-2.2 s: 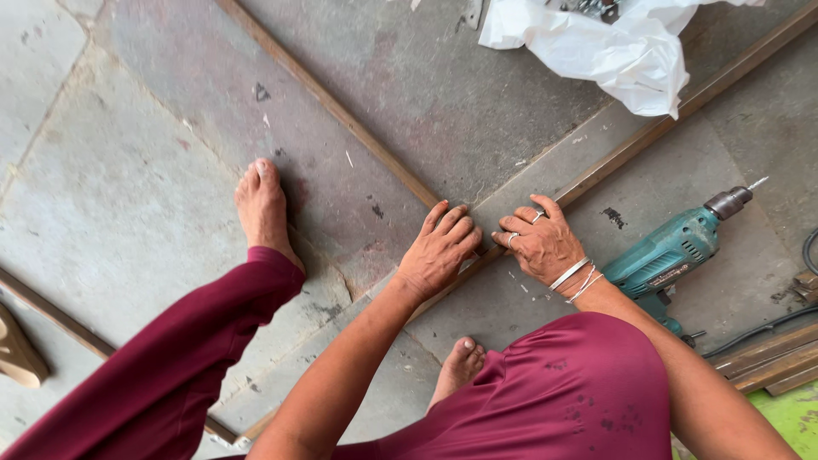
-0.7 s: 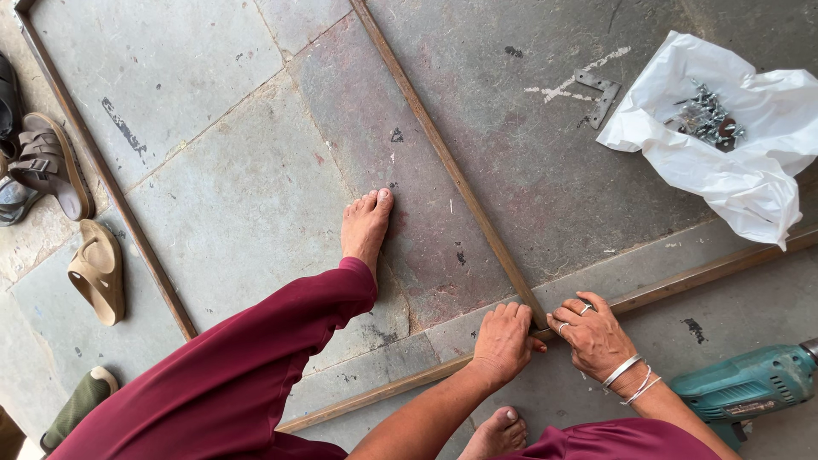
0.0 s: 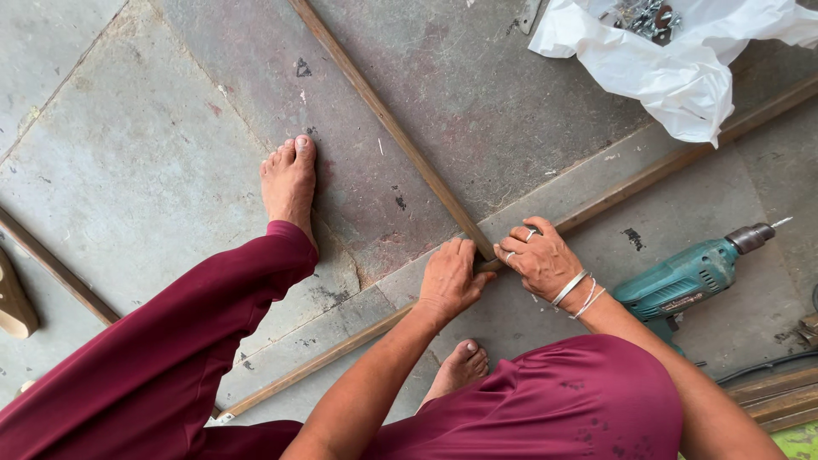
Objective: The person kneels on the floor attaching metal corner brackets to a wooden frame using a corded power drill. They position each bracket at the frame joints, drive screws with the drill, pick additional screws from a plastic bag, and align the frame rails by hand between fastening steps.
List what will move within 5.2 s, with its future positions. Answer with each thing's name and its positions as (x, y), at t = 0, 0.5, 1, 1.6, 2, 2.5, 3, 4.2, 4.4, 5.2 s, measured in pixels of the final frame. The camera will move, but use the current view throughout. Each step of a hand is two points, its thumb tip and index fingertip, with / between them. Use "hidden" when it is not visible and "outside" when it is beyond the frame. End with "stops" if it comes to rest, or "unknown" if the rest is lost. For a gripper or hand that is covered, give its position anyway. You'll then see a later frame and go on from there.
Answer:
L-shaped metal corner bracket: (530, 15) (530, 15) (530, 15) (530, 15) outside (522, 11) (491, 160) (483, 229) (479, 231) (480, 249)
long wooden frame rail: (562, 222) (545, 193) (551, 190) (538, 211) stops
wooden frame crossbar: (364, 92) (363, 88) (360, 84) (347, 70) (316, 43) (296, 27) (329, 62) (351, 89) (357, 93) outside
left hand: (490, 272)/(472, 248) (481, 256)/(457, 226) (481, 256)/(457, 188) (483, 256)/(462, 191) (484, 254)/(461, 188) (486, 254)/(464, 189) (489, 256)/(468, 188) (479, 280)/(463, 189) (478, 258)/(469, 187) (468, 239)/(470, 245)
right hand: (513, 260)/(496, 247) (502, 229)/(485, 221) (506, 230)/(489, 227) (596, 93)/(586, 83) (523, 16)/outside (529, 22)/outside (516, 160)/(515, 154) (503, 231)/(496, 213) (496, 232)/(494, 218) (541, 293)/(550, 270)

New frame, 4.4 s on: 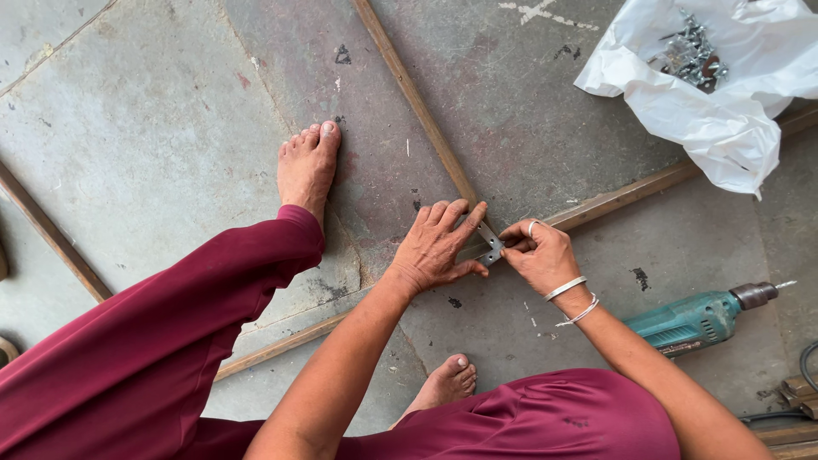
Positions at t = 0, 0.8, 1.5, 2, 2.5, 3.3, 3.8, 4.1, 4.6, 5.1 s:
L-shaped metal corner bracket: (492, 247) (491, 263) (452, 258) (450, 262) (459, 267) (450, 271) (465, 273) (460, 272) stops
wooden frame crossbar: (409, 92) (359, 21) outside outside outside outside outside outside stops
left hand: (483, 272)/(486, 202) (475, 252)/(475, 258) (428, 237)/(433, 237) (431, 244)/(441, 239) (437, 250)/(454, 244) (427, 250)/(434, 253) (429, 251)/(443, 252) (428, 254)/(445, 247) (419, 243)/(432, 246) (419, 245)/(436, 246)
right hand: (504, 250)/(504, 235) (543, 317)/(553, 296) (423, 262)/(425, 272) (415, 265)/(433, 272) (422, 273)/(441, 277) (419, 275)/(429, 282) (433, 279)/(443, 283) (425, 278)/(438, 283) (422, 274)/(435, 279) (417, 276)/(433, 279)

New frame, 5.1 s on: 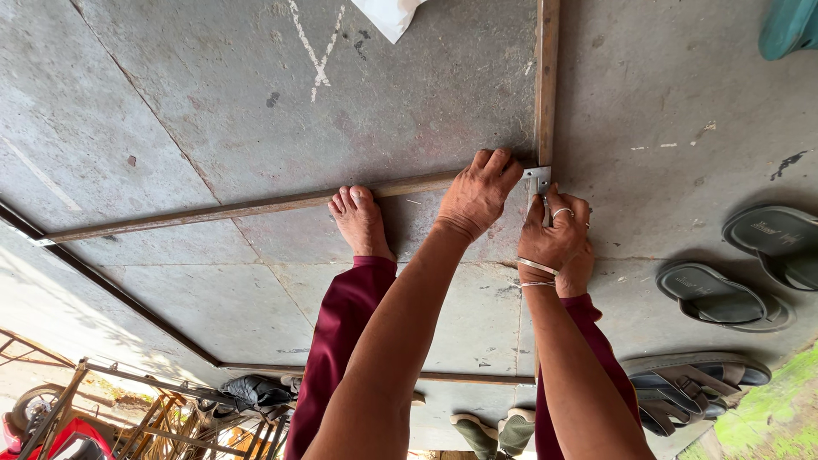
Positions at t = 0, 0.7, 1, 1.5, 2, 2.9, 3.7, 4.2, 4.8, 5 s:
teal corded power drill: (790, 28) (790, 28) (790, 28) (790, 28) (790, 28) (790, 28) (790, 28) outside (719, 299) (658, 337)
small metal screw: hidden hidden hidden hidden hidden hidden hidden hidden (505, 175) (523, 201)
left hand: (505, 185)/(516, 170) (511, 183)/(518, 169) (512, 186)/(521, 168) (512, 185)/(519, 174) (511, 182)/(519, 173) (512, 188)/(519, 177) (392, 2)/outside unknown

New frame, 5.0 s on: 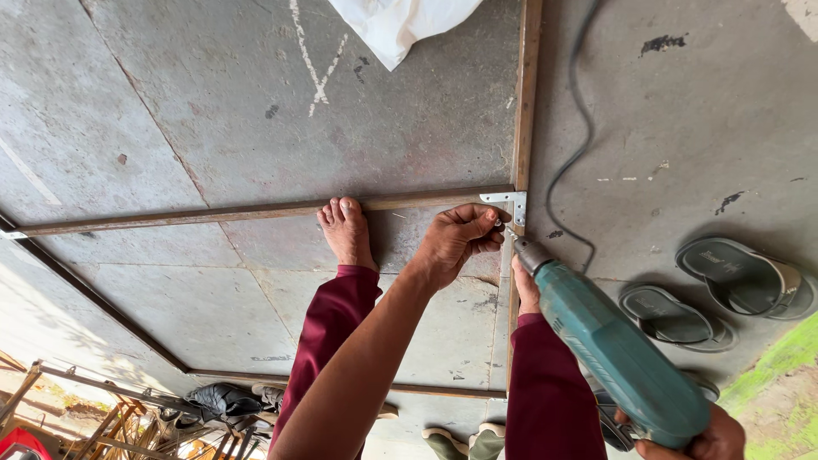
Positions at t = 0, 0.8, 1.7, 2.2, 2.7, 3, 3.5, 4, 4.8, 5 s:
teal corded power drill: (616, 351) (582, 364) (531, 306) (527, 305) (528, 302) (531, 301) (527, 295) (529, 295) (525, 285) (527, 285)
small metal screw: (501, 222) (485, 261) (505, 210) stops
left hand: (490, 209)/(499, 216) (492, 245)/(493, 250) (503, 208)/(505, 213) (494, 210)/(497, 213) (489, 209)/(493, 190) (486, 205)/(497, 179) (504, 228)/(475, 219) (537, 278)/(505, 282) (536, 267)/(511, 274) (526, 263)/(506, 271)
right hand: (645, 444)/(645, 396) (615, 440)/(615, 377) (539, 371)/(565, 322) (530, 368)/(562, 316) (521, 359)/(563, 301) (528, 364)/(566, 298) (524, 359)/(554, 288) (517, 366)/(543, 306) (530, 357)/(540, 321) (534, 351)/(543, 303)

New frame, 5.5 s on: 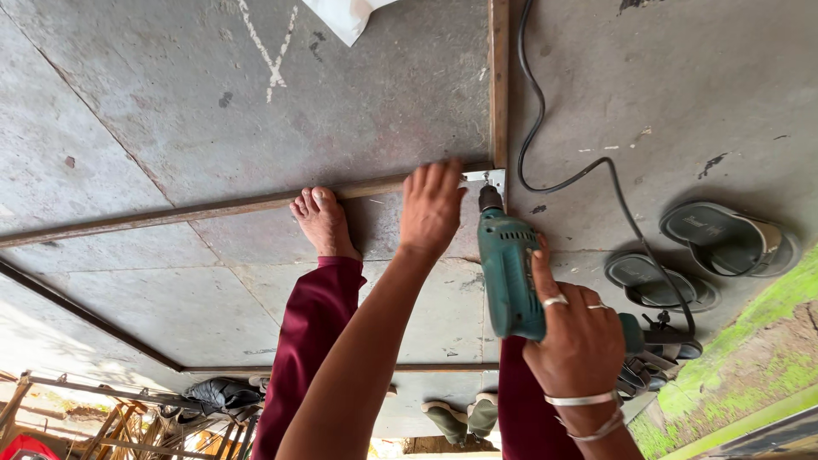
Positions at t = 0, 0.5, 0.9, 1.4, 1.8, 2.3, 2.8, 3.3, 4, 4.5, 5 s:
teal corded power drill: (510, 272) (533, 311) (523, 306) (520, 299) (520, 298) (509, 293) (520, 292) (527, 294) (513, 311) (517, 316) (516, 328)
small metal screw: hidden hidden hidden hidden hidden hidden hidden (365, 100) (447, 192) (453, 199) (460, 211)
left hand: (476, 192)/(467, 164) (489, 187)/(480, 161) (484, 186)/(482, 168) (477, 184)/(484, 178) (482, 147)/(479, 129) outside outside (378, 113)/(369, 111) (440, 178)/(449, 186) (446, 186)/(454, 194) (456, 201)/(463, 207)
right hand: (538, 332)/(542, 253) (550, 365)/(567, 299) (538, 361)/(557, 295) (531, 354)/(552, 288) (530, 354)/(554, 289) (516, 343)/(543, 286) (519, 338)/(555, 289) (524, 344)/(563, 293) (514, 358)/(547, 304) (515, 359)/(551, 306) (516, 373)/(553, 317)

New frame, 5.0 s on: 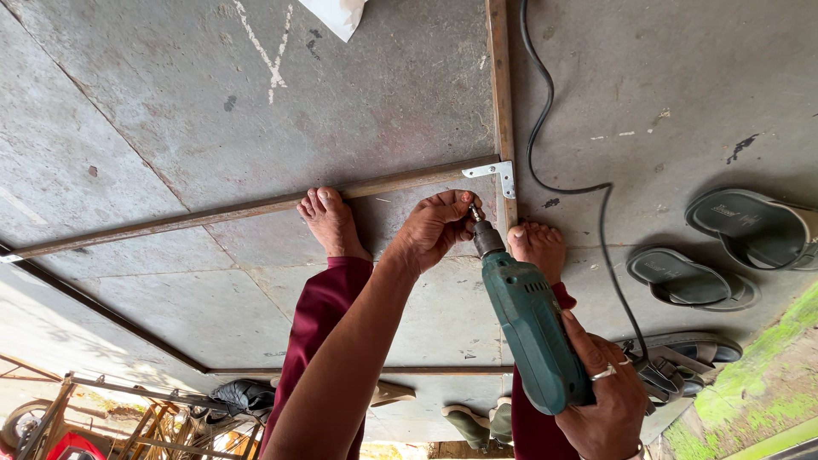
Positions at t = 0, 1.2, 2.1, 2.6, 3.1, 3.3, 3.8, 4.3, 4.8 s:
teal corded power drill: (532, 327) (537, 303) (520, 297) (519, 296) (520, 287) (518, 284) (543, 323) (548, 322) (533, 324)
small metal screw: (473, 208) (509, 196) stops
left hand: (467, 198)/(474, 203) (506, 205)/(509, 208) (536, 260)/(525, 285) (537, 252)/(529, 277) (527, 239)/(519, 266) (497, 221)/(499, 263) (452, 193)/(457, 197) (434, 192)/(450, 187) (433, 187)/(449, 188)
right hand: (533, 375)/(570, 315) (545, 358)/(571, 293) (539, 354)/(544, 284) (532, 349)/(542, 282) (541, 335)/(543, 267) (534, 338)/(544, 266) (543, 380)/(582, 319) (542, 379)/(583, 320) (535, 378)/(571, 318)

